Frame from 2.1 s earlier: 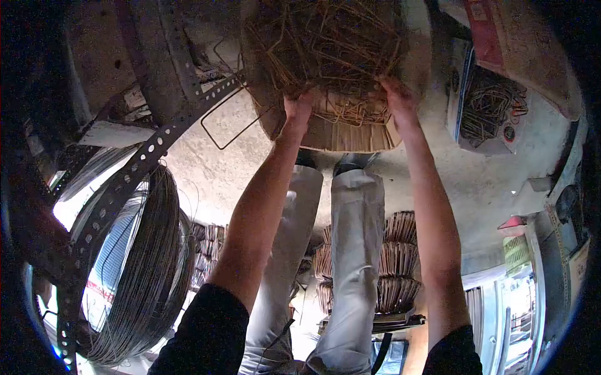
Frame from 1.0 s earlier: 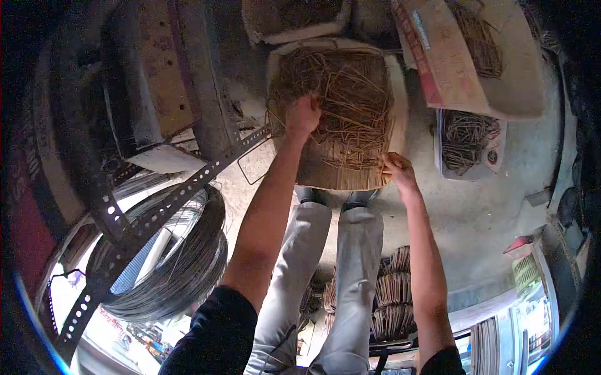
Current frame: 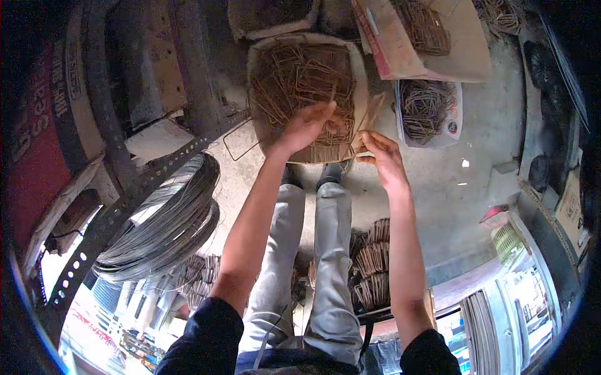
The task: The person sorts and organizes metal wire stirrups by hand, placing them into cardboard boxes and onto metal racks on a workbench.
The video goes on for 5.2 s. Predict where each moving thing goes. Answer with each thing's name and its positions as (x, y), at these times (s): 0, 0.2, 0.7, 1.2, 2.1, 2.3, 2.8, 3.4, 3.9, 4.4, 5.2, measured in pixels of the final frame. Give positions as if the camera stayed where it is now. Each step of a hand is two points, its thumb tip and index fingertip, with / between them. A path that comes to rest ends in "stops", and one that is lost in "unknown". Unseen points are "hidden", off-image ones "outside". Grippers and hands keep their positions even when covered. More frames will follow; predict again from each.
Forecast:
rusty rectangular wire stirrups: (366, 127) (365, 123) (343, 138) (328, 184) (331, 154) (338, 165) hidden hidden hidden hidden hidden
left hand: (333, 105)/(340, 112) (334, 114)/(334, 120) (309, 94)/(327, 109) (292, 97)/(305, 113) (353, 170)/(335, 159) (347, 172)/(336, 165) outside/(482, 360) unknown
right hand: (366, 135)/(358, 136) (361, 141)/(355, 137) (343, 163)/(340, 156) (350, 191)/(340, 185) (351, 162)/(339, 155) (354, 165)/(346, 161) unknown

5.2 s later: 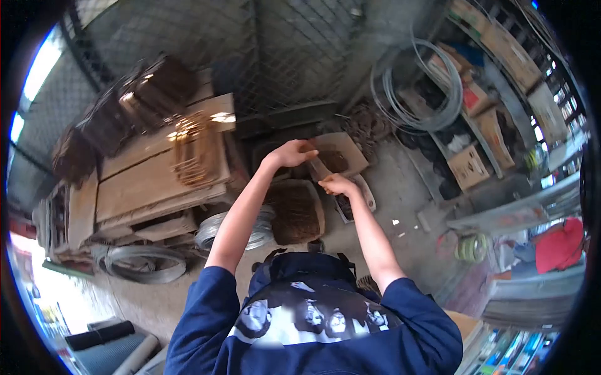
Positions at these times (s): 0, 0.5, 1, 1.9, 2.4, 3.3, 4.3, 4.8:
rusty rectangular wire stirrups: hidden hidden hidden (294, 208) (296, 204) (314, 198) (235, 75) (170, 111)
left hand: (317, 154)/(312, 150) (316, 220)/(313, 222) (301, 240)/(300, 243) (298, 234)/(296, 236) (302, 228)/(300, 229) (316, 201)/(317, 209) (242, 97)/(244, 93) (168, 113)/(166, 131)
right hand: (318, 182)/(322, 187) (335, 221)/(339, 226) (320, 230)/(323, 232) (299, 213)/(299, 210) (301, 206)/(302, 205) (324, 194)/(316, 197) (265, 104)/(266, 96) (182, 133)/(186, 125)

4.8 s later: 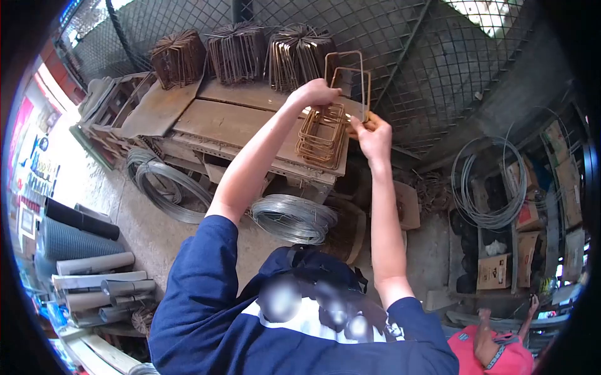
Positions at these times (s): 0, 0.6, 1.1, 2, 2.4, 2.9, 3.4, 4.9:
rusty rectangular wire stirrups: (347, 92) (325, 121) hidden hidden hidden hidden hidden hidden
cardboard box with red stripe: (406, 204) (406, 204) (406, 204) (406, 204) (406, 204) (406, 204) (406, 204) (389, 209)
left hand: (343, 92)/(326, 103) (323, 114)/(314, 110) (390, 130)/(380, 117) (349, 264)/(345, 264) (334, 256)/(330, 257) (339, 246)/(335, 249) (331, 250)/(328, 251) (334, 249)/(331, 251)
right hand: (353, 118)/(355, 113) (330, 136)/(337, 146) (372, 172)/(373, 180) (370, 265)/(372, 272) (353, 252)/(353, 254) (344, 236)/(345, 231) (359, 216)/(364, 210) (371, 218)/(369, 212)

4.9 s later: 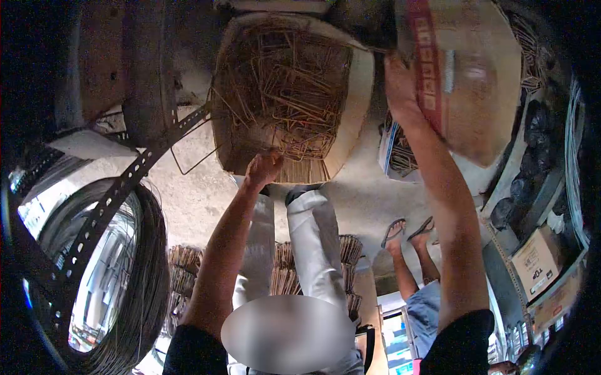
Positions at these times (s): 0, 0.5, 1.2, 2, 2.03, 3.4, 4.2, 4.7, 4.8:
cardboard box with red stripe: (460, 75) (490, 80) (459, 77) stops
left hand: (283, 159)/(278, 161) (281, 173)/(277, 172) (287, 161)/(282, 160) (276, 134)/(276, 133) (275, 129)/(278, 131) unknown
right hand: (392, 75)/(387, 56) (418, 74)/(412, 52) (322, 112)/(327, 99) (309, 116)/(312, 110) (308, 120)/(311, 114) unknown

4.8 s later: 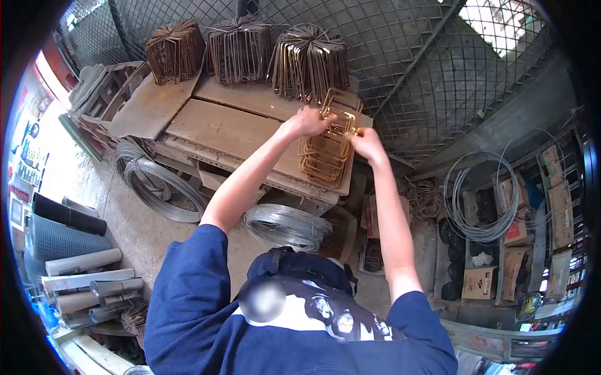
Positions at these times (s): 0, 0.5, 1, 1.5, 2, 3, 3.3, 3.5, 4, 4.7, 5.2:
rusty rectangular wire stirrups: (338, 114) (334, 137) hidden hidden hidden hidden hidden hidden hidden hidden hidden
rusty rectangular wire stirrups: hidden hidden hidden hidden hidden (324, 242) (325, 241) (328, 238) (353, 226) (445, 165) (372, 118)
left hand: (335, 118)/(317, 111) (364, 125)/(354, 109) (451, 230)/(455, 207) (432, 216)/(433, 226) (339, 261)/(337, 268) (317, 244)/(310, 244) (314, 252)/(308, 250) (307, 256)/(303, 257) (348, 235)/(347, 237) (433, 170)/(430, 167) (353, 120)/(348, 114)
right hand: (348, 134)/(349, 136) (366, 135)/(366, 137) (470, 196)/(453, 183) (431, 227)/(422, 220) (351, 270)/(348, 279) (328, 245)/(328, 242) (328, 245)/(329, 243) (332, 241)/(333, 240) (359, 234)/(357, 234) (456, 166)/(452, 164) (387, 120)/(383, 126)

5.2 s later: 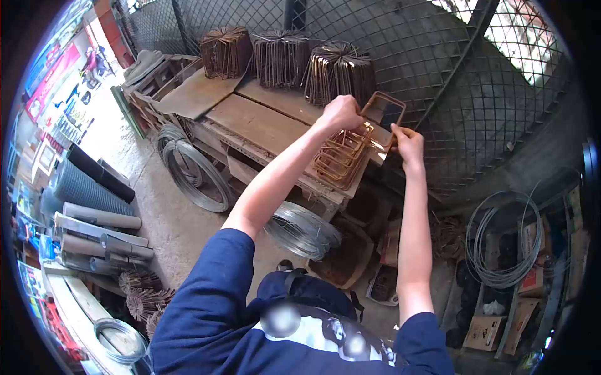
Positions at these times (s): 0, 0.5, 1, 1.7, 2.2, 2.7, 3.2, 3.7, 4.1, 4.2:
rusty rectangular wire stirrups: (378, 122) (351, 139) hidden hidden hidden hidden hidden hidden hidden hidden
rusty rectangular wire stirrups: hidden hidden hidden hidden hidden (342, 258) (337, 263) (340, 262) (354, 251) (357, 251)
left hand: (359, 121)/(357, 117) (339, 137)/(333, 134) (403, 160)/(400, 149) (383, 260)/(376, 259) (324, 291)/(319, 293) (333, 269)/(330, 267) (322, 274)/(319, 274) (336, 271)/(332, 271) (331, 262)/(331, 257) (333, 256)/(332, 248)
right hand: (393, 125)/(391, 132) (360, 147)/(363, 149) (392, 172)/(395, 176) (393, 286)/(391, 294) (348, 299)/(349, 305) (343, 268)/(345, 265) (337, 269)/(337, 267) (343, 266)/(343, 265) (353, 255)/(353, 255) (357, 254)/(356, 254)

